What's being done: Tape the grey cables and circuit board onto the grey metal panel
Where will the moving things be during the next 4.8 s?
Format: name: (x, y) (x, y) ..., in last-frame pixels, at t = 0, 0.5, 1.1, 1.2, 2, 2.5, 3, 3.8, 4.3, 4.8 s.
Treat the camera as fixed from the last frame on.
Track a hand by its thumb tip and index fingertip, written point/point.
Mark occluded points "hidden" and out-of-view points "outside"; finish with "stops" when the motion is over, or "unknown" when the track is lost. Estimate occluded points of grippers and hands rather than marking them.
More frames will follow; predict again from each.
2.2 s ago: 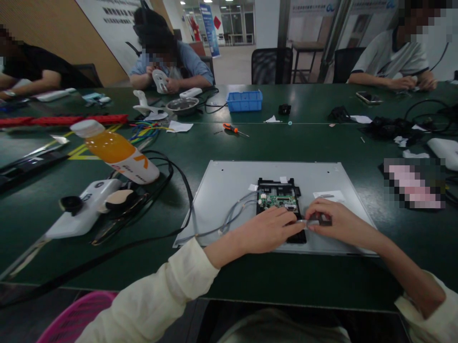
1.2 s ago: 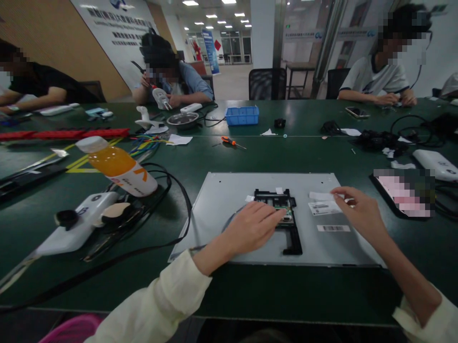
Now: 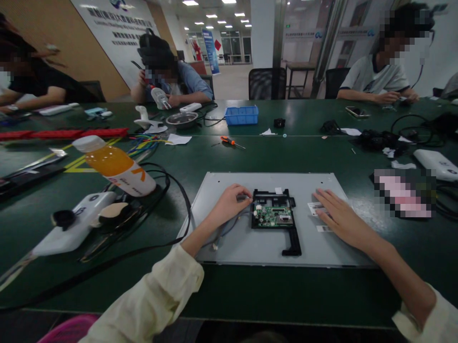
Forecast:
small white tape piece: (249, 198) (249, 199) (246, 203) (246, 204) (242, 209) (240, 201) (237, 199) (233, 195) stops
small white tape piece: (278, 191) (278, 191) (278, 191) (278, 191) (278, 191) (278, 191) (278, 189) (282, 191) (303, 186) (301, 185)
left hand: (250, 199)/(252, 199) (247, 197)/(252, 197) (246, 200)/(250, 199) (246, 199)/(249, 198) (246, 204)/(246, 203) (240, 196)/(241, 197) (238, 190)/(243, 185) (266, 212)/(270, 198) stops
right hand: (318, 214)/(313, 195) (322, 208)/(318, 192) (322, 207)/(319, 193) (322, 208)/(319, 193) (321, 209)/(318, 194) (313, 206)/(310, 191) (282, 193)/(278, 195) (286, 188)/(280, 190) (318, 186)/(305, 185) (307, 191)/(300, 188)

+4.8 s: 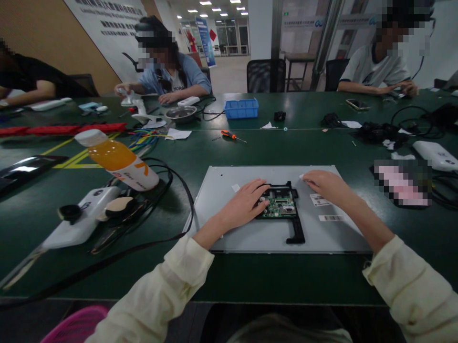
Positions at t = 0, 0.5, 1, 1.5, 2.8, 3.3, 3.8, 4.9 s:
small white tape piece: (236, 187) (236, 187) (236, 188) (236, 188) (254, 190) (254, 190) (253, 189) hidden
small white tape piece: (302, 177) (302, 177) (302, 176) (302, 176) (289, 178) (284, 182) stops
left hand: (268, 202)/(272, 189) (238, 185)/(248, 175) (233, 190)/(239, 188) (233, 190)/(237, 188) (253, 190)/(252, 189) (252, 187)/(252, 186) (259, 189)/(260, 183) (272, 209)/(271, 183)
right hand: (308, 182)/(301, 180) (308, 180)/(303, 180) (308, 181)/(302, 179) (307, 181)/(302, 180) (295, 179)/(289, 178) (286, 183)/(280, 184) (285, 185)/(279, 186) (289, 184)/(282, 182)

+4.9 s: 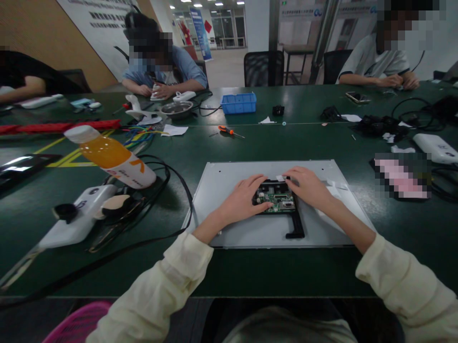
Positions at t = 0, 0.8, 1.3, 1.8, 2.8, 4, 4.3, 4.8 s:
long white tape strip: (334, 186) (330, 175) (332, 179) (306, 194) (308, 195) (298, 216) (301, 215) (305, 216)
left hand: (271, 204)/(269, 179) (270, 205)/(267, 178) (271, 205)/(268, 179) (271, 204)/(269, 179) (271, 204)/(269, 179) (286, 227)/(292, 227) (286, 227)/(298, 223) (288, 229)/(302, 221)
right hand: (287, 180)/(281, 177) (329, 180)/(323, 173) (331, 184)/(328, 182) (305, 191)/(300, 190) (315, 192)/(313, 194) (306, 219)/(303, 217) (308, 220)/(304, 220) (307, 216)/(303, 218)

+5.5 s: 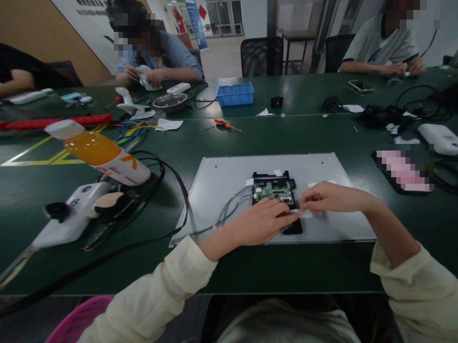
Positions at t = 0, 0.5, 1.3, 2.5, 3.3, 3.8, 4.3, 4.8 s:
long white tape strip: (302, 213) (299, 212) (299, 194) (318, 172) (324, 185) stops
small white tape piece: (278, 172) (278, 172) (278, 172) (278, 172) (277, 172) (293, 162) (295, 168) (295, 168)
left hand: (285, 226)/(299, 218) (285, 226)/(299, 218) (267, 199)/(278, 190) (244, 175)/(243, 170) (251, 182)/(251, 180) (244, 177)/(245, 177) (243, 174)/(245, 176) (249, 177)/(249, 180)
right hand: (304, 209)/(305, 215) (303, 214)/(301, 211) (307, 195)/(309, 197) (313, 171)/(311, 166) (281, 176)/(275, 175) (295, 165)/(288, 165) (301, 172)/(296, 172) (301, 174)/(294, 173)

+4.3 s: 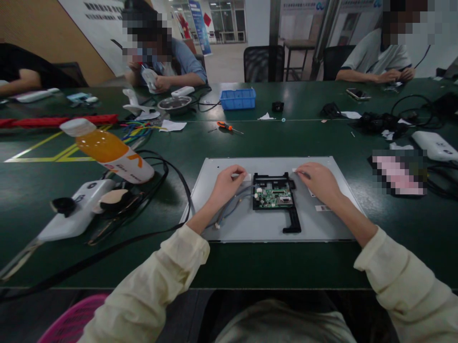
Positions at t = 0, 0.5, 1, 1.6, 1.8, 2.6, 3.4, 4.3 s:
small white tape piece: (295, 170) (294, 170) (294, 170) (281, 172) stops
left hand: (244, 174)/(246, 176) (250, 178)/(251, 180) (252, 180)/(251, 179) (254, 178)/(252, 181) (255, 179)/(252, 181) (255, 179)/(251, 181) (263, 186)/(262, 168) (266, 194)/(265, 173)
right hand: (300, 173)/(295, 173) (300, 175)/(294, 174) (300, 175)/(293, 175) (284, 173)/(277, 173) (282, 176)/(276, 177) (283, 178)/(277, 177) (283, 177)/(276, 177) (287, 173)/(280, 174)

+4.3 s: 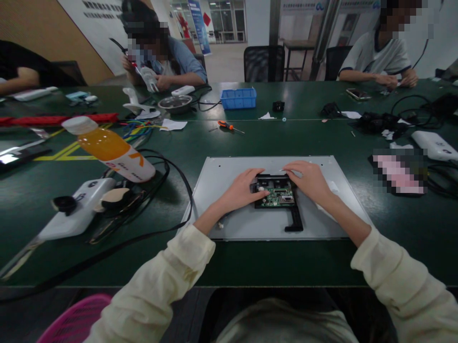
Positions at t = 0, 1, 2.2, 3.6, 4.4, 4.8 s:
long white tape strip: (330, 184) (330, 184) (320, 172) (300, 203) stops
left hand: (267, 192)/(267, 171) (268, 192)/(267, 172) (267, 192)/(266, 171) (271, 192)/(278, 180) (284, 223)/(299, 215) (283, 222)/(300, 215)
right hand: (288, 172)/(281, 172) (283, 176)/(276, 178) (325, 180)/(320, 170) (317, 209)/(307, 207) (313, 213)/(305, 214) (307, 207)/(302, 210)

